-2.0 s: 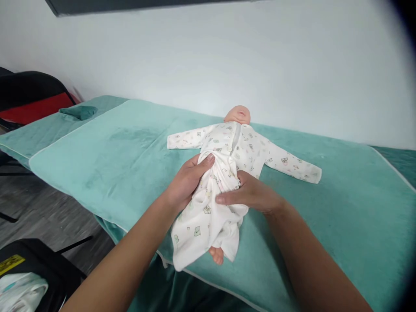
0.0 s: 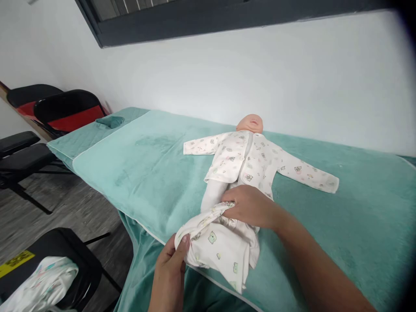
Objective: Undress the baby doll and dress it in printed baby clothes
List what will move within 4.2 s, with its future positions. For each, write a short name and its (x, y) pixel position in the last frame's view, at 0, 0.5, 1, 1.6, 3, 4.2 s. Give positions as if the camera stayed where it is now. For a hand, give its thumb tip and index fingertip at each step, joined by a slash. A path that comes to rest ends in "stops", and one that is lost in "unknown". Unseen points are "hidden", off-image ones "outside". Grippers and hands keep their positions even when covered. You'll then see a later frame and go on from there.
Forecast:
white printed baby pants: (220, 243) (225, 235) (220, 213) (219, 211) (220, 207) (224, 207)
left hand: (193, 233)/(194, 225) (201, 214)/(204, 210) (209, 169)/(205, 178) (201, 196)/(200, 186) (202, 182)/(200, 192) (184, 155)/(182, 152)
right hand: (228, 209)/(237, 217) (226, 203)/(231, 209) (225, 193)/(231, 198) (228, 187)/(227, 190) (224, 186)/(228, 190) (326, 196)/(331, 207)

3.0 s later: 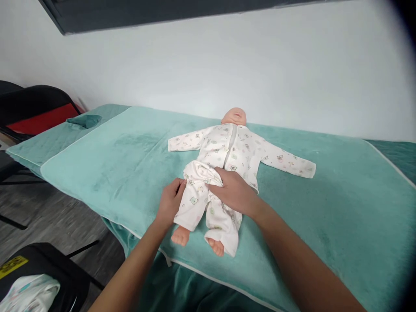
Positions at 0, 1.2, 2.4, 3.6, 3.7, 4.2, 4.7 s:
white printed baby pants: (208, 204) (213, 203) (217, 210) (217, 197) (217, 199) (219, 198) (212, 195)
baby doll: (225, 164) (225, 164) (225, 164) (225, 164) (225, 164) (226, 150) (222, 154)
left hand: (187, 180)/(186, 190) (168, 154)/(165, 151) (187, 187)/(186, 186) (196, 176)/(198, 165) (195, 175)/(198, 165) (195, 175)/(204, 170) (198, 179)/(205, 174)
right hand: (209, 182)/(213, 185) (304, 183)/(309, 192) (242, 190)/(247, 193) (232, 190)/(236, 183) (233, 190)/(235, 185) (229, 195)/(231, 174) (219, 185)/(223, 168)

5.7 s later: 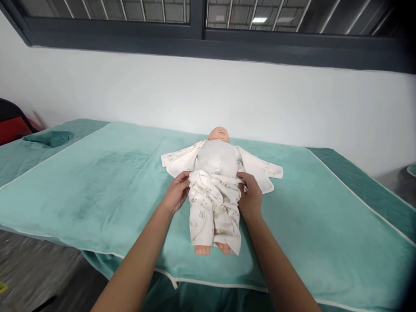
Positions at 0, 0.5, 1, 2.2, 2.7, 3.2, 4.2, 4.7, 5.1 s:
white printed baby pants: (215, 206) (213, 204) (213, 203) (212, 196) (212, 194) (212, 193) (212, 187) stops
left hand: (195, 182)/(195, 176) (198, 165)/(195, 164) (197, 158)/(198, 159) (205, 145)/(201, 148) (200, 141)/(197, 142) unknown
right hand: (243, 186)/(236, 176) (235, 170)/(236, 169) (234, 161)/(236, 165) (230, 148)/(233, 152) (232, 142)/(236, 147) (232, 146)/(229, 144) (232, 194)/(226, 191) (225, 189)/(220, 183) (225, 196)/(219, 189)

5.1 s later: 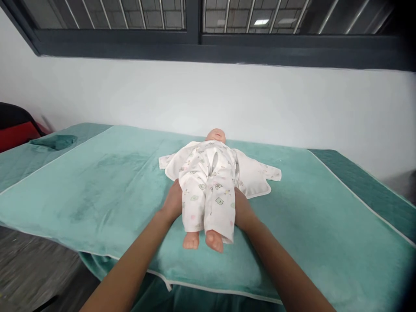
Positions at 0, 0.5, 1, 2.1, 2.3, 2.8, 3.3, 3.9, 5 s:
left hand: (197, 190)/(199, 185) (195, 196)/(193, 198) (192, 194)/(194, 195) (200, 148)/(202, 151) (199, 149)/(200, 152) (200, 149)/(197, 152) (201, 147)/(200, 149) (193, 158)/(198, 155) (197, 171)/(204, 165)
right hand: (220, 199)/(214, 192) (231, 196)/(228, 200) (247, 205)/(236, 207) (226, 154)/(228, 156) (225, 155)/(228, 158) (223, 152)/(223, 153) (225, 148)/(225, 148) (231, 160)/(232, 162) (229, 164)/(229, 170)

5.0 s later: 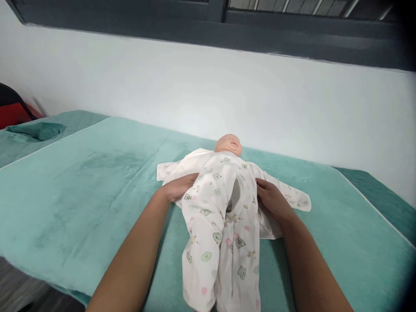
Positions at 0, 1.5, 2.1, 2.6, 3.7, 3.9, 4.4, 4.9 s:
white printed baby pants: (222, 224) (233, 225) (239, 225) (239, 223) (236, 223) (234, 223) (232, 224) (237, 224)
baby doll: (225, 185) (230, 182) (234, 182) stops
left hand: (207, 191)/(214, 181) (210, 190)/(213, 186) (213, 190)/(217, 183) (214, 191)/(218, 182) (213, 187)/(219, 182) stops
right hand: (248, 184)/(247, 190) (252, 197)/(247, 187) (257, 189)/(250, 185) (259, 185)/(247, 179) (253, 190)/(247, 190) (250, 193)/(244, 194) (245, 203)/(241, 192) (247, 196)/(240, 187)

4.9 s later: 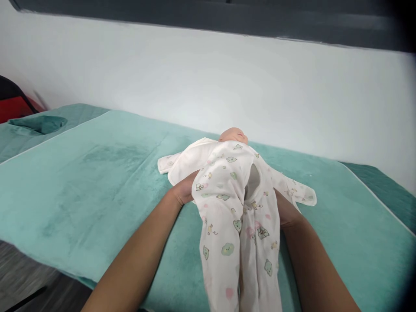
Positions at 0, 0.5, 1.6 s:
left hand: (216, 180)/(222, 175) (219, 181)/(223, 170) (208, 174)/(212, 170)

